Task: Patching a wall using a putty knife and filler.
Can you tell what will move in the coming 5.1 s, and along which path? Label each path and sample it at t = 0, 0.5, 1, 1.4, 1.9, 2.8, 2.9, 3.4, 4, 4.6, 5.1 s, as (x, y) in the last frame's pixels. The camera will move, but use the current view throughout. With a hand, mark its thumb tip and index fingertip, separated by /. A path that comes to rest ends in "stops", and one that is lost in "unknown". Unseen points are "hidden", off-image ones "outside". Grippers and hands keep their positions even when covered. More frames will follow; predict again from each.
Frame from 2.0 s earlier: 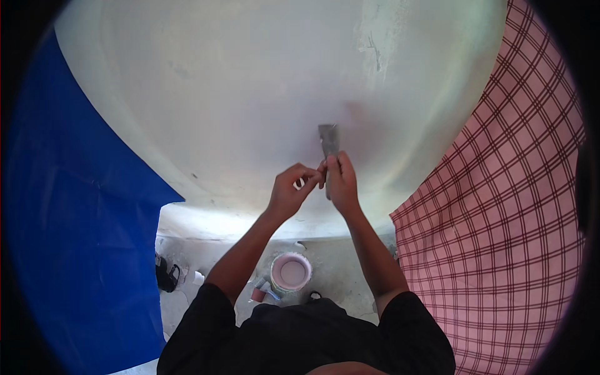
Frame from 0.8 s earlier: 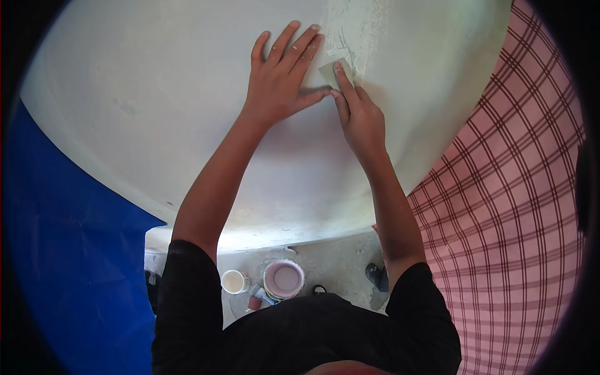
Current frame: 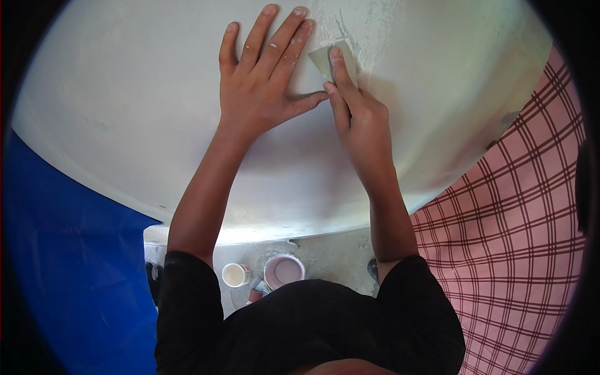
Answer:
metal putty knife: (338, 75) (341, 76) (341, 75) (344, 72) (349, 68) (353, 59) (361, 70) (357, 70) (351, 78) (359, 73) (374, 60)
left hand: (333, 65)/(300, 25) (329, 88)/(317, 31) (331, 96)/(308, 31) (330, 95)/(312, 31) unknown
right hand: (329, 88)/(333, 54) (329, 92)/(333, 56) (330, 90)/(336, 54) (333, 87)/(339, 50) (340, 86)/(344, 49) (346, 79)/(352, 44) (351, 80)/(359, 44) (346, 88)/(354, 54) (341, 90)/(347, 61) (347, 89)/(357, 50) (359, 77)/(373, 39)

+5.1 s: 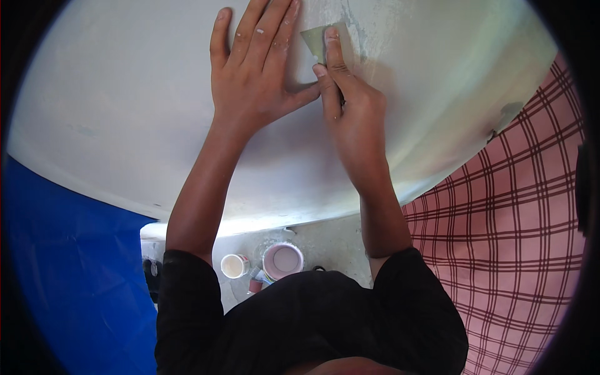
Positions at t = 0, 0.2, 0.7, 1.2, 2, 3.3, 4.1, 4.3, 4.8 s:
metal putty knife: (331, 55) (336, 56) (346, 57) (349, 56) (345, 56) (325, 51) (337, 51) (334, 54) (352, 46)
left hand: (337, 56)/(277, 1) (329, 77)/(295, 2) (347, 54)/outside (342, 69)/(314, 5) (350, 78)/(292, 6) (327, 77)/(248, 15) (339, 52)/(274, 3) (342, 80)/(266, 8) (349, 66)/outside
right hand: (316, 74)/(328, 33) (321, 71)/(332, 32) (334, 65)/(345, 30) (336, 72)/(345, 36) (334, 69)/(341, 34) (314, 58)/(319, 40) (325, 66)/(333, 64) (322, 66)/(327, 64) (339, 56)/(344, 57)

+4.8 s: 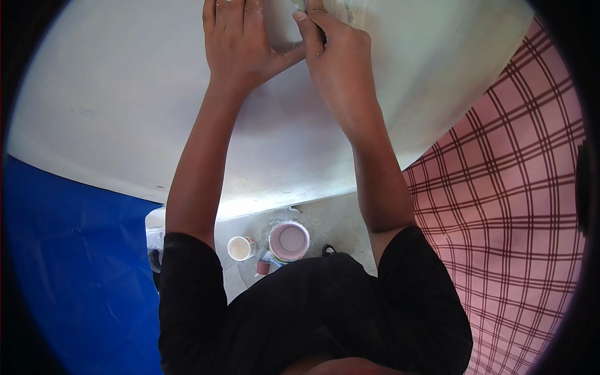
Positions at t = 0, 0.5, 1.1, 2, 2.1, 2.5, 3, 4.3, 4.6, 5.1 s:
metal putty knife: (312, 9) (342, 31) (332, 16) (360, 12) (359, 13) (342, 15) (338, 42) (247, 30) (223, 47) (223, 35)
left hand: (313, 33)/outside (328, 23)/outside (321, 23)/outside (348, 23)/outside (350, 19)/outside (339, 29)/outside (328, 41)/outside (245, 52)/(190, 16) (227, 63)/(172, 33) (222, 59)/(166, 30)
right hand: (299, 21)/(306, 22) (332, 42)/(342, 7) (320, 30)/outside (350, 19)/outside (350, 25)/(352, 4) (332, 25)/(337, 4) (329, 53)/(344, 12) (243, 44)/(234, 16) (220, 58)/(213, 31) (219, 49)/(212, 23)

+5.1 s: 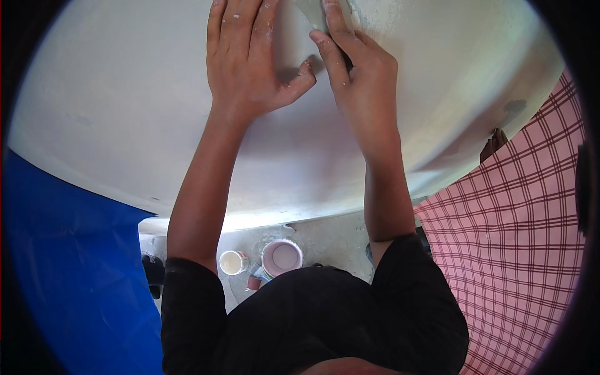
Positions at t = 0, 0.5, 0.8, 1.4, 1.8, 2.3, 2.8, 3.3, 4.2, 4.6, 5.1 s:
metal putty knife: (328, 25) (309, 13) (331, 4) outside (403, 10) (384, 20) (399, 31) (412, 43) (435, 34) (441, 30) (446, 25)
left hand: (313, 52)/outside (298, 31)/outside (316, 39)/outside (345, 29)/outside (340, 36)/outside (356, 23)/outside (361, 40)/outside (373, 23)/outside (396, 26)/outside (402, 22)/outside (414, 33)/outside
right hand: (316, 39)/(320, 6) (300, 30)/outside (321, 18)/outside (349, 11)/outside (391, 30)/outside (370, 28)/(370, 15) outside (401, 52)/(418, 18) (426, 38)/(436, 16) (438, 35)/(442, 15) (441, 32)/(448, 11)

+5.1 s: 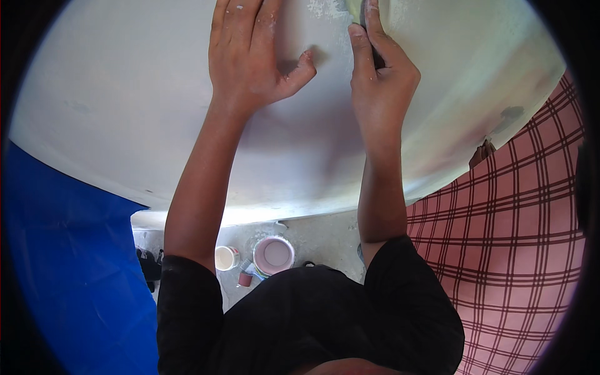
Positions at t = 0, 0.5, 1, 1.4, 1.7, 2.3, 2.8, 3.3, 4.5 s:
metal putty knife: (366, 22) (380, 20) (383, 13) (382, 8) (381, 5) (381, 3) (379, 3) outside outside
left hand: (310, 43)/outside (325, 36)/outside (330, 33)/outside (327, 30)/outside (326, 29)/outside (324, 28)/outside (322, 26)/outside (300, 29)/outside (248, 47)/outside
right hand: (355, 32)/(370, 4) (372, 25)/(386, 0) (377, 14)/outside (370, 18)/outside (372, 10)/outside (370, 10)/outside (368, 7)/outside (345, 1)/outside (282, 5)/outside

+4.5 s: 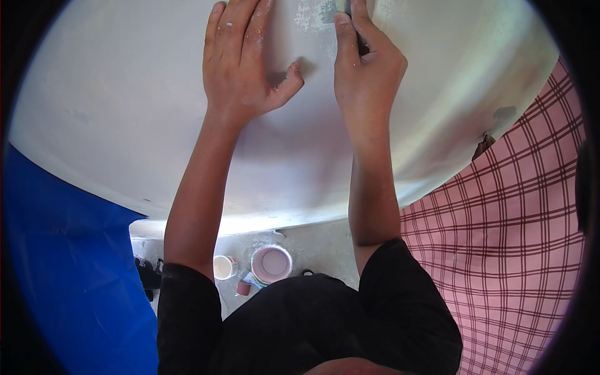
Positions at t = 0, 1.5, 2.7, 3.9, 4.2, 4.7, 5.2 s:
metal putty knife: (351, 14) (333, 16) (342, 18) (366, 22) (362, 22) stops
left hand: (299, 55)/outside (276, 52)/(203, 3) (285, 49)/(234, 0) (314, 47)/outside (310, 42)/outside (306, 40)/outside (308, 58)/outside
right hand: (342, 19)/outside (322, 21)/outside (329, 24)/outside (358, 26)/(373, 4) (353, 27)/(369, 5) (349, 22)/(365, 0) (353, 27)/(366, 4)

